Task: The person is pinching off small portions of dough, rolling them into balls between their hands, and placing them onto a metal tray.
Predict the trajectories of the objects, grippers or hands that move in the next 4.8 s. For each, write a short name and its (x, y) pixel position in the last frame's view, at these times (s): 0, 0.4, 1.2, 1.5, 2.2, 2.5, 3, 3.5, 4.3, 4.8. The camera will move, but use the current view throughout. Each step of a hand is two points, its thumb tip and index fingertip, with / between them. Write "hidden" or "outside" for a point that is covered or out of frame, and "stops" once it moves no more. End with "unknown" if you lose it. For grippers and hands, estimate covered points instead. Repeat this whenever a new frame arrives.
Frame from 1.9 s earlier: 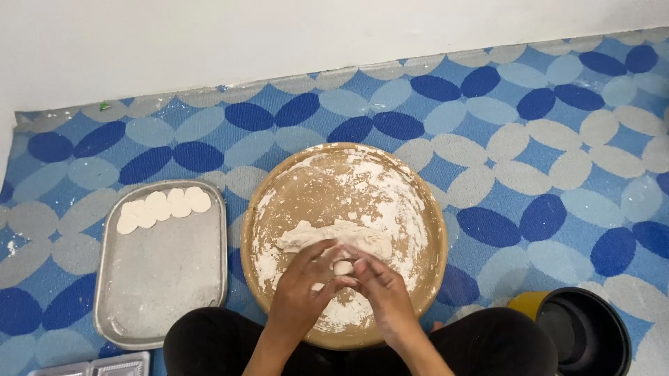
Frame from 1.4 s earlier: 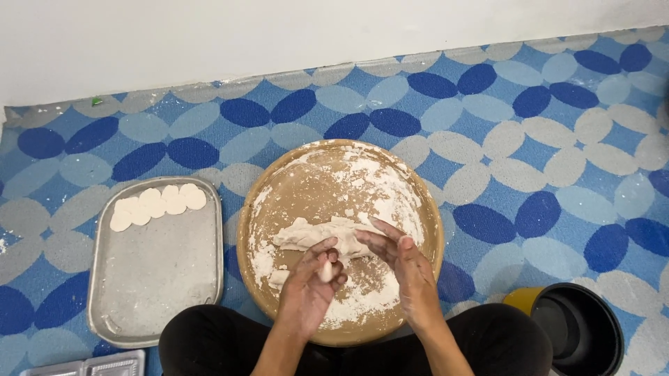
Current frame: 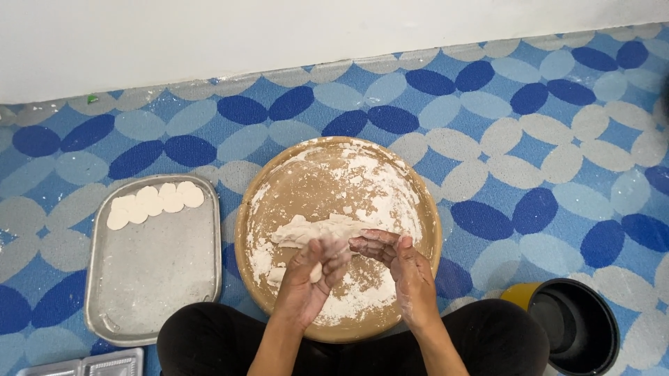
small white dough piece: (315, 273) (319, 280) (329, 297) (333, 297) (341, 296) (314, 278) (338, 268) (347, 270) (341, 272) (339, 268)
left hand: (317, 243)/(332, 245) (287, 231)/(300, 275) (322, 250)/(342, 233) (312, 248)/(331, 222) (290, 249)/(341, 226) (272, 232)/(311, 210) (289, 237)/(326, 209) (341, 279)/(343, 259) (339, 281)/(338, 274) (337, 279)/(333, 262)
right hand: (409, 239)/(364, 237) (406, 237)/(363, 237) (320, 258)/(311, 208) (339, 269)/(312, 214) (387, 239)/(340, 212) (318, 295)/(312, 270) (344, 279)/(342, 251) (348, 281)/(347, 261) (347, 277)/(342, 271) (346, 276)/(343, 268)

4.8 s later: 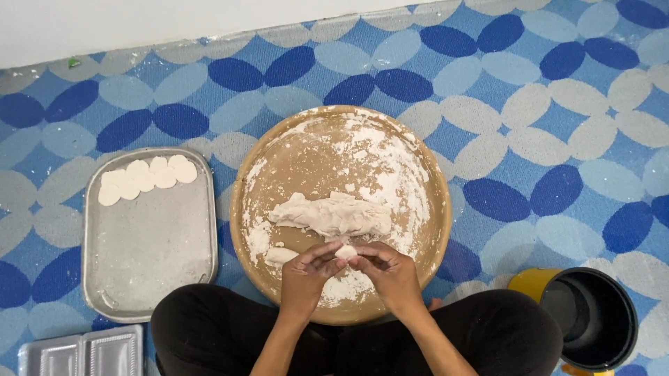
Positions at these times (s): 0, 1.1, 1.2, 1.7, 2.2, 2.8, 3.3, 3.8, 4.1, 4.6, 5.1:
left hand: (343, 265)/(340, 245) (348, 262)/(341, 249) (351, 264)/(343, 246) (337, 260)/(338, 240) (337, 251)/(336, 244) (345, 259)/(344, 249) (348, 269)/(344, 251) (347, 265)/(343, 254) (346, 256)/(345, 247) (341, 263)/(335, 239) (344, 270)/(330, 231)
right hand: (353, 263)/(351, 252) (357, 256)/(353, 237) (358, 260)/(355, 250) (351, 263)/(347, 251) (350, 260)/(349, 245) (355, 261)/(353, 249) (350, 258)/(345, 254) (354, 260)/(352, 251) (356, 257)/(354, 244) (357, 257)/(354, 248) (354, 264)/(354, 252)

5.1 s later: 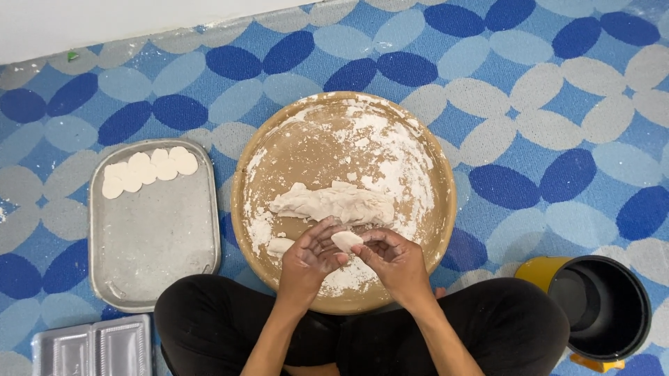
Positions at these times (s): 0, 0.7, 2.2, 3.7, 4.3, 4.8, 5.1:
left hand: (347, 259)/(333, 219) (343, 250)/(338, 230) (336, 248)/(329, 228) (342, 254)/(339, 240) (346, 246)/(346, 243) (346, 253)/(348, 241) (346, 256)/(349, 249)
right hand: (358, 252)/(357, 240) (350, 258)/(351, 239) (357, 252)/(355, 226) (366, 252)/(368, 231) (359, 249)/(355, 240) (356, 252)/(356, 236) (357, 254)/(357, 245)

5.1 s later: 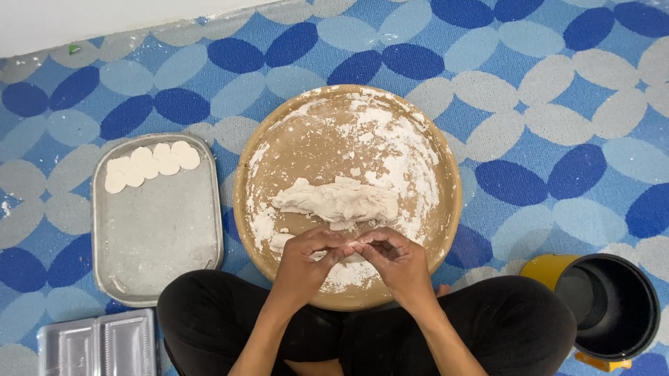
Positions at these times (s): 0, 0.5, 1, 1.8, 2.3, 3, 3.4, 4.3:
small white dough piece: (353, 249) (348, 246) (351, 252) (349, 253) (347, 251) (347, 245) (346, 250) (341, 241)
left hand: (348, 253)/(351, 246) (342, 249)/(341, 239) (348, 253)/(351, 243) (348, 249)/(348, 242) (341, 246)/(336, 234) (348, 254)/(342, 236) (344, 246)/(346, 244) (341, 248)/(334, 228)
right hand: (359, 250)/(359, 242) (358, 254)/(356, 233) (358, 252)/(355, 243) (356, 250)/(351, 241) (354, 255)/(358, 233) (357, 251)/(356, 240) (352, 252)/(349, 244) (353, 254)/(355, 224)

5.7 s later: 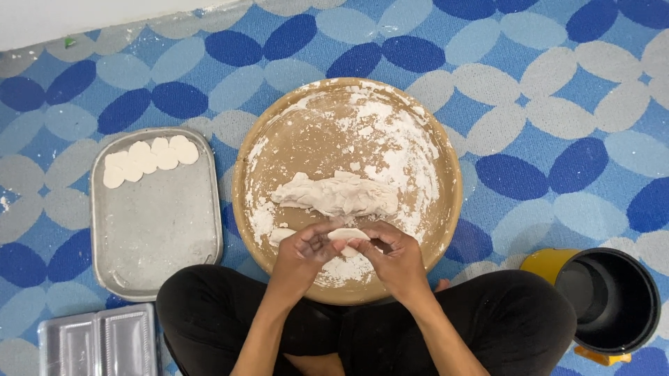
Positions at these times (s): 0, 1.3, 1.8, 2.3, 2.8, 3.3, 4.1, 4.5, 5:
left hand: (342, 248)/(342, 224) (337, 246)/(339, 241) (337, 247)/(340, 239) (339, 244)/(342, 236) (342, 251)/(342, 242) (340, 249)/(339, 244) (345, 252)/(340, 229) (342, 246)/(334, 221) (343, 247)/(335, 227)

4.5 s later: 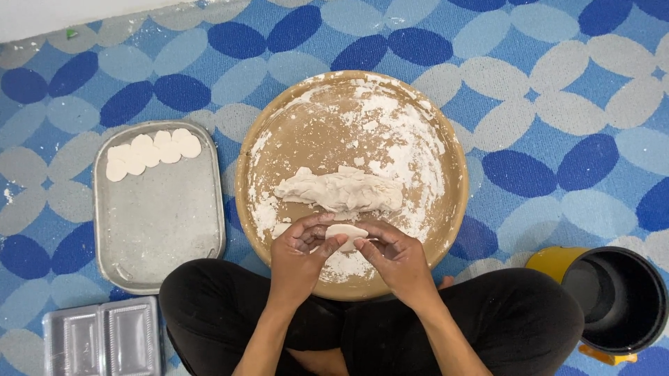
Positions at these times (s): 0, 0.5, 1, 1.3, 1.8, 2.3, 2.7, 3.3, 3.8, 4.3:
small white dough piece: (347, 235) (352, 238) (350, 234) (314, 255) (314, 254) (315, 256) (316, 242) (328, 242) (341, 224) (346, 224)
left hand: (343, 243)/(335, 218) (344, 244)/(336, 224) (345, 244)/(332, 215) (262, 215)/(331, 182) (261, 214)/(334, 177) (263, 211)/(326, 168) (257, 207)/(320, 163) (285, 218)/(331, 169) (337, 235)/(339, 229) (342, 233)/(340, 229)
right hand: (359, 247)/(355, 227) (360, 243)/(359, 234) (357, 248)/(359, 225) (312, 297)/(320, 261) (307, 324)/(322, 250) (300, 311)/(311, 237) (314, 319)/(322, 245) (336, 248)/(339, 238) (352, 238)/(359, 201) (355, 234)/(366, 199)

